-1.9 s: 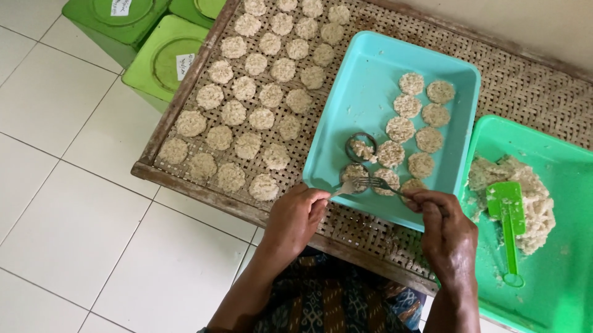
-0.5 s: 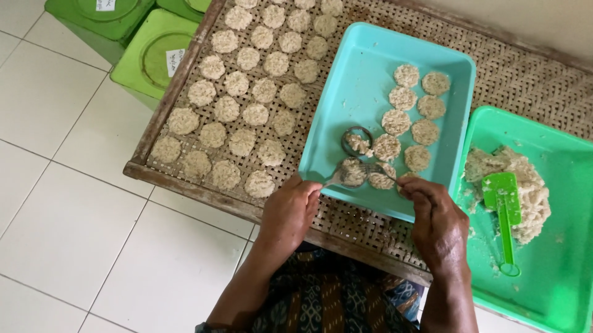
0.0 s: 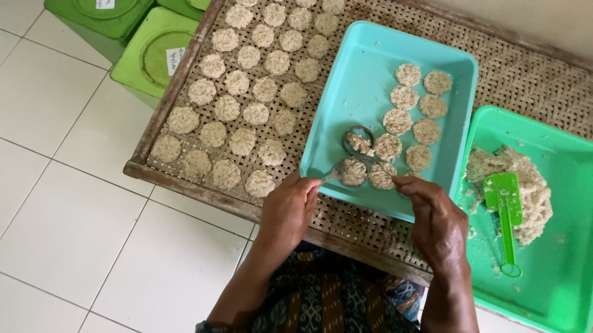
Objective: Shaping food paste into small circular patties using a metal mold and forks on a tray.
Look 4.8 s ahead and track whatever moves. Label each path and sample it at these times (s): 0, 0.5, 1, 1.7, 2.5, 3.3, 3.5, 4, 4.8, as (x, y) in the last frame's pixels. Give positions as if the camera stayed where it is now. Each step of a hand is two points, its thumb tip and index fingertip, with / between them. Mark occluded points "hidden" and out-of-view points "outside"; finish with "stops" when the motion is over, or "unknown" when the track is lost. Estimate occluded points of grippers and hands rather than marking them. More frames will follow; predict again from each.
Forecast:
metal fork: (325, 178) (315, 170) (311, 173) (326, 188) (324, 185) (334, 183) (334, 180) (336, 154) (343, 151)
metal fork: (387, 173) (385, 175) (375, 184) (388, 188) (387, 186) (396, 181) (393, 177) (410, 156) (409, 133)
left hand: (313, 191)/(317, 184) (301, 185)/(305, 176) (297, 187)/(299, 178) (311, 199)/(315, 196) (311, 198)/(314, 192) (324, 192)/(326, 189) (324, 188)/(324, 187) (324, 163)/(325, 157) (331, 159)/(332, 154)
right hand: (413, 189)/(401, 191) (408, 189)/(396, 192) (403, 200)/(397, 193) (419, 202)/(412, 197) (411, 199)/(406, 193) (416, 191)/(412, 188) (415, 187)/(410, 183) (432, 160)/(421, 158) (432, 137)/(420, 134)

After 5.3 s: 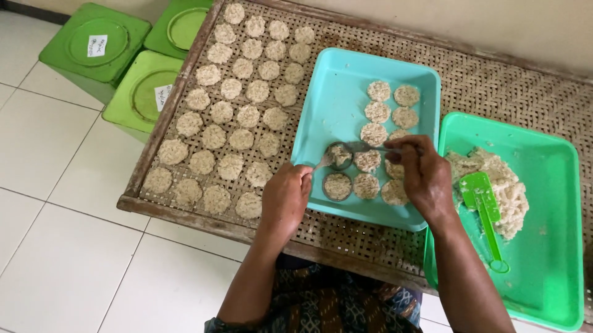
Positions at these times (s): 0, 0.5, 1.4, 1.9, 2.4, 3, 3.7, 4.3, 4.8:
metal fork: (378, 149) (376, 148) (382, 153) (380, 155) (375, 148) (375, 152) (368, 156) (379, 150) (370, 147)
right hand: (403, 147)/(391, 146) (402, 144)/(390, 144) (408, 148)/(394, 148) (402, 149)/(389, 151) (396, 146)/(385, 145) (398, 151)/(385, 149) (392, 151)/(379, 151) (401, 150)/(389, 149) (388, 154)/(377, 151)

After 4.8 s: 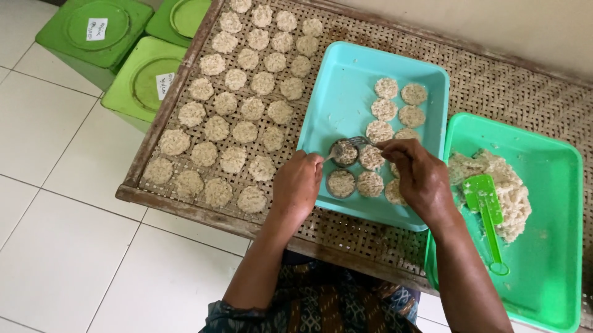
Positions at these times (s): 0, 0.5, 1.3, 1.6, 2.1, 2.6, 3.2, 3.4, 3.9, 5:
metal fork: (327, 158) (324, 158) (322, 164) (321, 165) (318, 170) (319, 167) (313, 166) (312, 166) (311, 166) (324, 166)
metal fork: (377, 146) (376, 147) (381, 155) (380, 157) (377, 150) (370, 151) (369, 157) (373, 159) (371, 152) (383, 152)
left hand: (317, 165)/(316, 162) (313, 164)/(314, 162) (312, 171)/(312, 167) (311, 173)/(311, 169) (310, 175)/(311, 172) (309, 173)/(309, 170) (303, 176)/(304, 171) (302, 175)/(304, 171) (303, 176)/(304, 171) (314, 174)/(314, 170)

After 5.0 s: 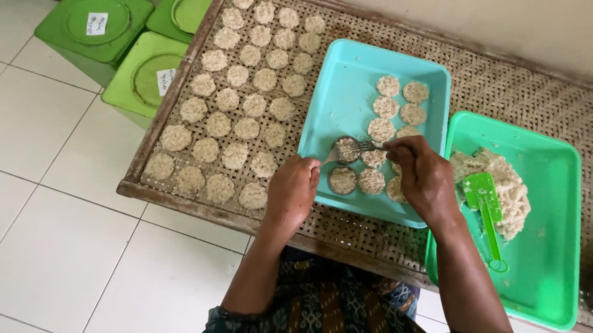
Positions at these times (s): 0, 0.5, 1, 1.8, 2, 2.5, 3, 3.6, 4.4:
metal fork: (324, 162) (332, 157) (319, 155) (324, 160) (309, 163) (306, 166) stops
metal fork: (384, 148) (388, 142) (389, 144) (352, 165) (330, 161) stops
metal ring mold: (346, 150) (346, 150) (346, 150) (346, 150) (346, 150) (347, 145) (345, 146) (347, 146) (352, 118)
left hand: (314, 169)/(314, 166) (327, 165)/(327, 162) (308, 165)/(311, 158) (331, 178)/(335, 186) (319, 172)/(325, 175) (319, 179)/(323, 172) stops
right hand: (402, 149)/(391, 147) (404, 147)/(396, 145) (403, 154)/(393, 152) (344, 216)/(326, 205) (390, 189)/(370, 168) (365, 139)/(351, 129) (351, 144)/(352, 134) (362, 146)/(355, 135) (362, 109)/(362, 106)

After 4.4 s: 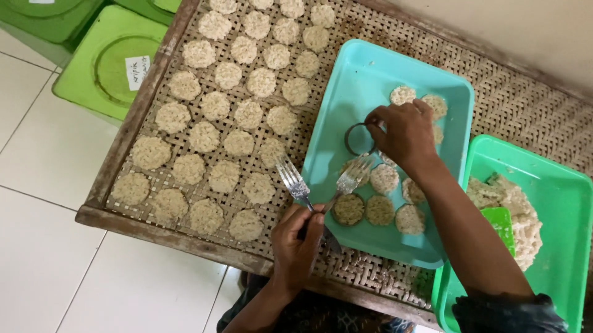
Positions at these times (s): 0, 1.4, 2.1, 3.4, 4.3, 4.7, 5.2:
metal fork: (306, 201) (305, 198) (304, 201) (307, 200) (339, 229) (409, 273) (416, 284)
metal fork: (336, 195) (333, 196) (333, 197) (335, 196) (370, 228) (438, 279) (439, 293)
metal ring mold: (348, 209) (346, 208) (347, 212) (369, 114) stops
green plastic spatula: (500, 231) (500, 231) (500, 231) (500, 231) (500, 231) (506, 247) (539, 255)
left hand: (321, 218)/(326, 209) (321, 216)/(326, 205) (317, 213)/(323, 203) (323, 216)/(328, 207) (353, 246)/(356, 236) (418, 293)/(420, 284) (424, 304)/(425, 293)
right hand: (371, 126)/(371, 122) (355, 191)/(340, 180) (344, 201)/(345, 196) (376, 98)/(372, 97) (548, 240)/(554, 228) (517, 297)/(539, 291) (562, 312)/(569, 294)

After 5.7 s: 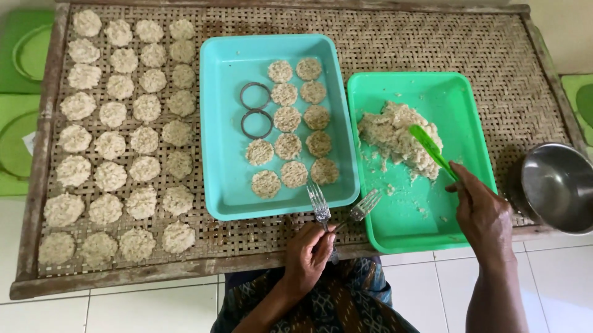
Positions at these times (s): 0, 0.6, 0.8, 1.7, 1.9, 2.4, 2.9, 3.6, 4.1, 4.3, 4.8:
green plastic spatula: (437, 155) (429, 169) (426, 180) (435, 177) (450, 165) (428, 174) (425, 174) (429, 164) (422, 194) (432, 182) (434, 191)
right hand: (462, 187)/(455, 163) (454, 195)/(446, 172) (454, 206)/(443, 183) (473, 211)/(462, 193) (487, 212)/(479, 194) (466, 212)/(455, 193) (462, 211)/(451, 191) (459, 201)/(453, 182) (462, 224)/(453, 207) (470, 216)/(462, 197) (469, 224)/(460, 203)

